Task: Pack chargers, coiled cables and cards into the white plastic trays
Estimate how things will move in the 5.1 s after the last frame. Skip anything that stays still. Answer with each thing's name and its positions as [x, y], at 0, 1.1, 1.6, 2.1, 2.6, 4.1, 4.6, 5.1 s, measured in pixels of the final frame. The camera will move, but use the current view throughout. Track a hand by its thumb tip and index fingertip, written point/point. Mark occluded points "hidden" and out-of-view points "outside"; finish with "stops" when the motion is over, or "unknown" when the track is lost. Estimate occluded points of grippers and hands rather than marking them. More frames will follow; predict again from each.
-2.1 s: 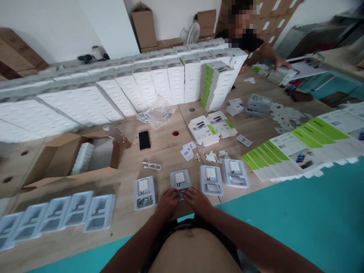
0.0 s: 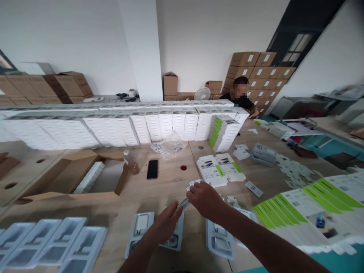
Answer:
white plastic tray with charger: [139, 231] [139, 231] [139, 231] [139, 231] [139, 231] [139, 231] [139, 231] [147, 227]
white plastic tray with charger: [175, 234] [175, 234] [175, 234] [175, 234] [175, 234] [170, 224] [160, 224] [149, 223]
white plastic tray with charger: [220, 239] [220, 239] [220, 239] [220, 239] [220, 239] [202, 235] stops
coiled white cable: [184, 202] [184, 206] [183, 211] [183, 214] [227, 236] [205, 247] stops
left hand: [182, 207]/[179, 214] [178, 214]/[181, 196] [179, 210]/[181, 218] [183, 216]/[187, 217] [219, 239]/[226, 227] [182, 252]/[190, 238] unknown
right hand: [190, 198]/[191, 200] [189, 198]/[190, 203] [190, 205]/[192, 207] [189, 211]/[189, 214] [239, 243]/[237, 238] [210, 223]/[206, 220] [222, 210]/[221, 206] unknown

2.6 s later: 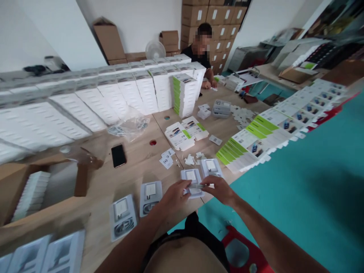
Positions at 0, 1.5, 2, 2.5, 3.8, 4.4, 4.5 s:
white plastic tray with charger: [123, 217] [123, 217] [123, 217] [126, 213] [105, 233] stops
white plastic tray with charger: [151, 198] [148, 199] [139, 205] [131, 210] stops
white plastic tray with charger: [192, 183] [179, 194] [181, 194] [181, 194] [156, 204] [153, 203] [155, 201]
white plastic tray with charger: [212, 170] [212, 170] [212, 170] hidden [170, 193] [168, 191] [169, 190]
coiled white cable: [195, 187] [183, 201] [183, 201] [183, 201] [183, 201] [183, 201] hidden
left hand: [187, 193]/[192, 182] [161, 216]/[166, 203] unknown
right hand: [203, 189]/[201, 186] [181, 184]/[178, 183] [190, 169]/[190, 166] unknown

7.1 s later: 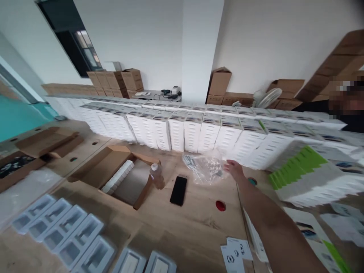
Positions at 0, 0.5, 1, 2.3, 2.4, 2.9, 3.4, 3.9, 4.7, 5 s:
coiled white cable: hidden hidden [242, 209] outside outside outside outside outside outside outside
clear plastic bag of cables: [206, 166] [203, 172] stops
right hand: [227, 162]/[226, 160] [213, 184]/[213, 184] [241, 214]/[240, 214] outside outside outside outside outside outside outside

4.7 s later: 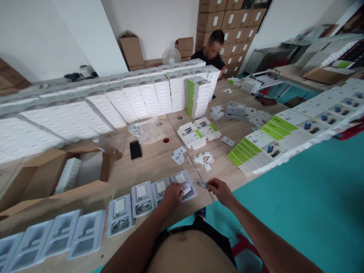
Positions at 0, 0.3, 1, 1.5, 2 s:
coiled white cable: [201, 184] [198, 191] [187, 195] stops
right hand: [208, 186]/[207, 185] [202, 192]/[200, 191] [191, 199]/[192, 200] [190, 200]/[188, 198] [189, 204]/[185, 196]

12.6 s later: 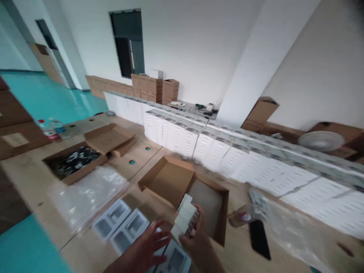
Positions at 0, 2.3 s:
row of white chargers: [184, 218] [128, 252]
left hand: [156, 218]/[168, 218] [142, 226]/[139, 250]
right hand: [187, 232]/[193, 204] [144, 247]/[147, 236]

